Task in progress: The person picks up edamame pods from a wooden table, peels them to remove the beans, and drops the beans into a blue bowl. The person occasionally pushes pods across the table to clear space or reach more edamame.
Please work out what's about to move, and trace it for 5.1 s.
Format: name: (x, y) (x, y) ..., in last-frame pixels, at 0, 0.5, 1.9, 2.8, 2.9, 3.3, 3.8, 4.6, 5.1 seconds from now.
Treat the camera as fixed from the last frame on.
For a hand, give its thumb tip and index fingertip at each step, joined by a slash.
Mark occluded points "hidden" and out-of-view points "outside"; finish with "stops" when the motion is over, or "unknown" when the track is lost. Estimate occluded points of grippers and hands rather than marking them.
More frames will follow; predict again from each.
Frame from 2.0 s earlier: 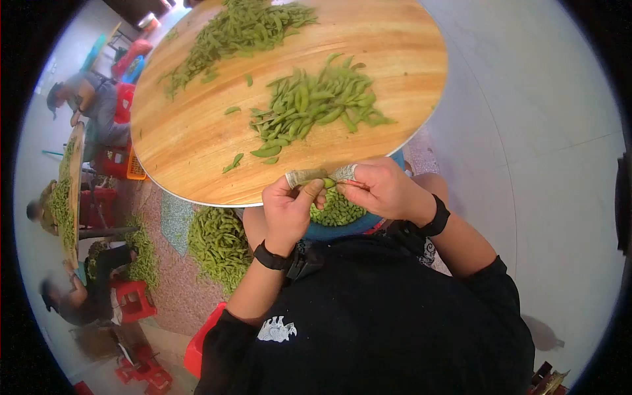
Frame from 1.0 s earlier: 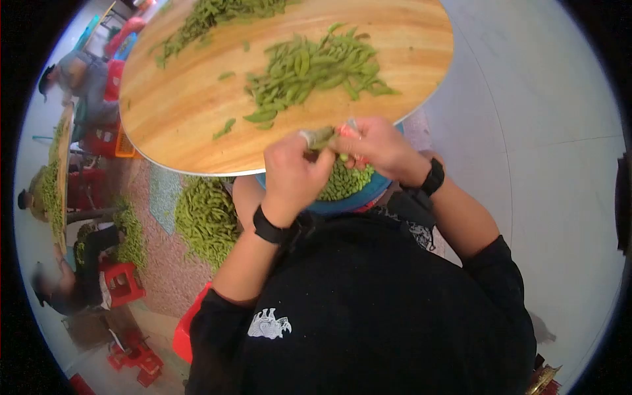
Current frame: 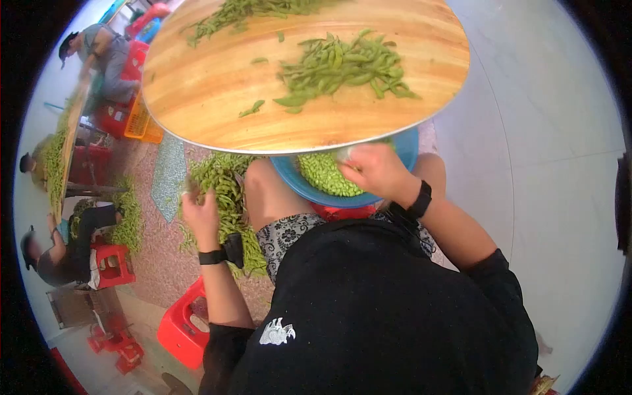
green edamame pod: (289, 101) (287, 95) (231, 164) hidden hidden hidden hidden hidden hidden
green edamame pod: hidden hidden (291, 96) (326, 115) (330, 115) (341, 116) (346, 116) (323, 117) (330, 133)
left hand: (208, 188)/(193, 182) (285, 122)/(282, 113) (244, 169)/(237, 158) (307, 100)/(313, 96) (312, 101)/(317, 96) (326, 101)/(326, 95) (348, 112)/(345, 108) (329, 116)/(331, 118) (337, 135)/(324, 140)
right hand: (344, 167)/(349, 165) (304, 113)/(311, 107) (377, 152)/(385, 146) (347, 104)/(354, 118) (357, 117)/(368, 131) (364, 119)/(374, 127) (372, 118)/(386, 124) (345, 128)/(346, 114) (338, 121)/(343, 119)

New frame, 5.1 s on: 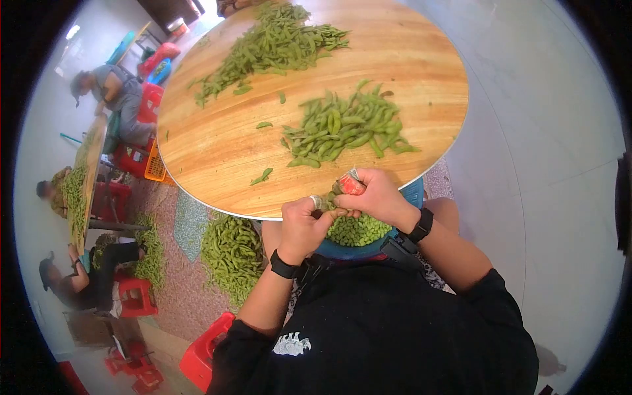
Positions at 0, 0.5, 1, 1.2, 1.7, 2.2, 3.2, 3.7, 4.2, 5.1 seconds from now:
green edamame pod: (331, 204) (228, 233) hidden hidden hidden hidden hidden hidden hidden hidden
green edamame pod: (304, 162) (304, 162) (305, 175) (307, 174) (339, 189) (342, 191) (338, 193) (348, 204) (349, 211) (352, 214)
left hand: (336, 208)/(326, 213) (240, 230)/(237, 236) (233, 220)/(227, 216) (320, 203)/(316, 194) (320, 183)/(322, 174) (324, 186)/(323, 175) (347, 197)/(344, 197) (346, 209)/(351, 209) (341, 212)/(347, 213) (345, 218)/(348, 215)
right hand: (335, 199)/(341, 194) (342, 173)/(348, 170) (317, 174)/(318, 164) (318, 177)/(327, 169) (367, 192)/(377, 201) (359, 202)/(378, 205) (364, 204)/(379, 208) (363, 204)/(361, 218) (358, 211)/(359, 206) (358, 208)/(360, 205)

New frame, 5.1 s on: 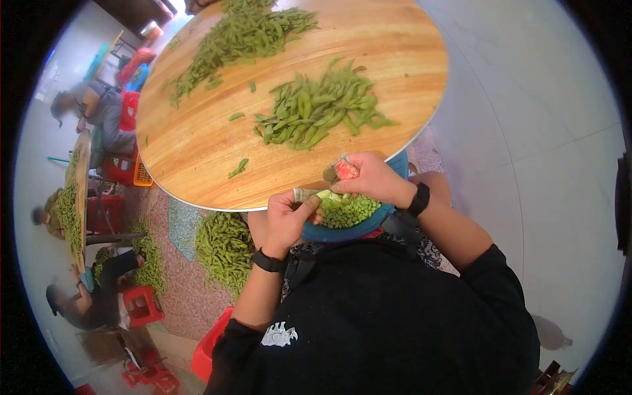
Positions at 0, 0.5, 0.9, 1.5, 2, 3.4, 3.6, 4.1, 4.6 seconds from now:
green edamame pod: (328, 197) (328, 202) (252, 217) hidden hidden hidden hidden hidden hidden
green edamame pod: hidden hidden hidden (338, 136) (315, 144) (312, 167) (320, 169) (334, 177) (322, 187)
left hand: (321, 201)/(325, 198) (319, 202)/(321, 200) (245, 224)/(245, 216) (319, 155)/(326, 152) (296, 141)/(302, 138) (323, 177)/(325, 174) (325, 182)/(328, 181) (335, 192)/(332, 195) (305, 180)/(308, 176)
right hand: (333, 190)/(335, 186) (341, 200)/(343, 191) (360, 185)/(367, 179) (349, 141)/(359, 143) (337, 154)/(353, 156) (342, 174)/(356, 175) (341, 176)/(345, 183) (341, 189)/(361, 186) (340, 195)/(358, 196)

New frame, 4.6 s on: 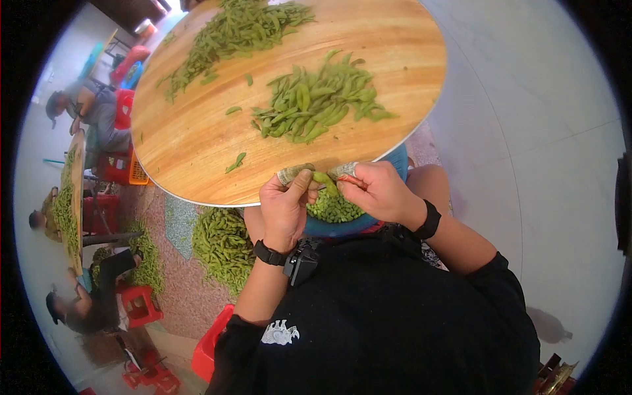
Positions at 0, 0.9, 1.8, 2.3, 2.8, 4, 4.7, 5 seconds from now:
green edamame pod: (324, 180) (329, 184) (316, 189) (196, 215) hidden hidden hidden hidden
green edamame pod: hidden hidden hidden (308, 134) (312, 160) (324, 189) (306, 197) hidden
left hand: (306, 173)/(309, 169) (320, 180)/(321, 172) (311, 194)/(316, 186) (212, 213)/(192, 193) (297, 159)/(301, 155) (316, 190)/(320, 179) (316, 198)/(314, 195) (216, 225)/(202, 207)
right hand: (342, 188)/(360, 189) (344, 185)/(356, 183) (328, 198)/(352, 188) (321, 135)/(321, 129) (335, 151)/(339, 144) (336, 183)/(341, 189) (295, 148)/(300, 141) (296, 138)/(301, 125)

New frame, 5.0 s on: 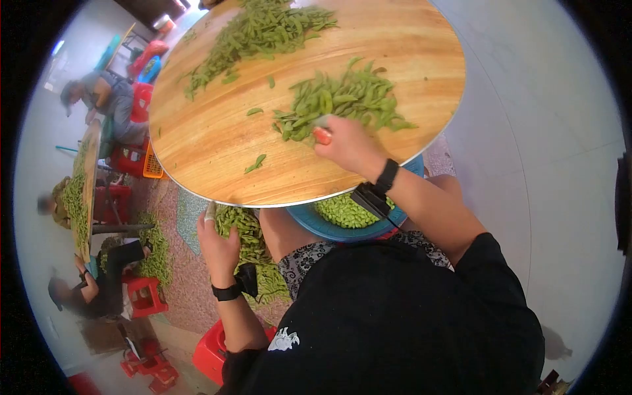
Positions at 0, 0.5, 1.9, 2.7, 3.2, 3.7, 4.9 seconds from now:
green edamame pod: (312, 141) (314, 172) (342, 189) (233, 221) hidden hidden hidden
left hand: (233, 225)/(220, 206) (308, 176)/(306, 165) (331, 189)/(335, 183) (239, 226)/(237, 222) (252, 170)/(249, 161) (178, 231)/(169, 219) (227, 138)/(224, 125)
right hand: (318, 144)/(323, 131) (344, 172)/(351, 181) (351, 195)/(362, 197) (373, 199)/(381, 194) (359, 199)/(368, 192) (363, 196)/(375, 190) (496, 332)/(384, 361)

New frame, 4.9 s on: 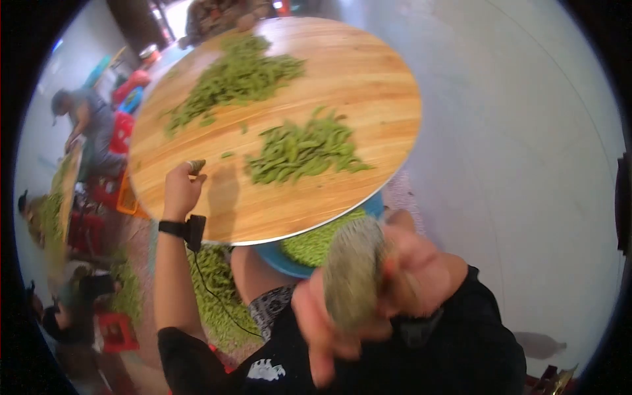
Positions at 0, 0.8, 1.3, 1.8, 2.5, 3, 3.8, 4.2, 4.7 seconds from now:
small green edamame pod: (227, 154) (292, 193) (283, 216) (302, 220) (301, 224) (217, 262) hidden hidden hidden
short green edamame pod: (244, 126) (244, 126) (244, 126) (244, 126) (244, 126) (244, 126) (248, 131) (250, 134) (252, 145)
left hand: (204, 177)/(202, 164) (283, 192)/(288, 182) (274, 216)/(277, 208) (293, 219)/(293, 215) (295, 226)/(296, 219) (215, 265)/(217, 256) (211, 151)/(205, 153) (250, 136)/(249, 127) (254, 143)/(258, 145)
right hand: (410, 282)/(322, 306) (324, 201)/(330, 199) (298, 224)/(311, 222) (317, 217)/(319, 218) (305, 226)/(311, 228) (319, 237)/(328, 228) (348, 242)/(369, 238) (326, 242)/(341, 236) (321, 205)/(331, 194)

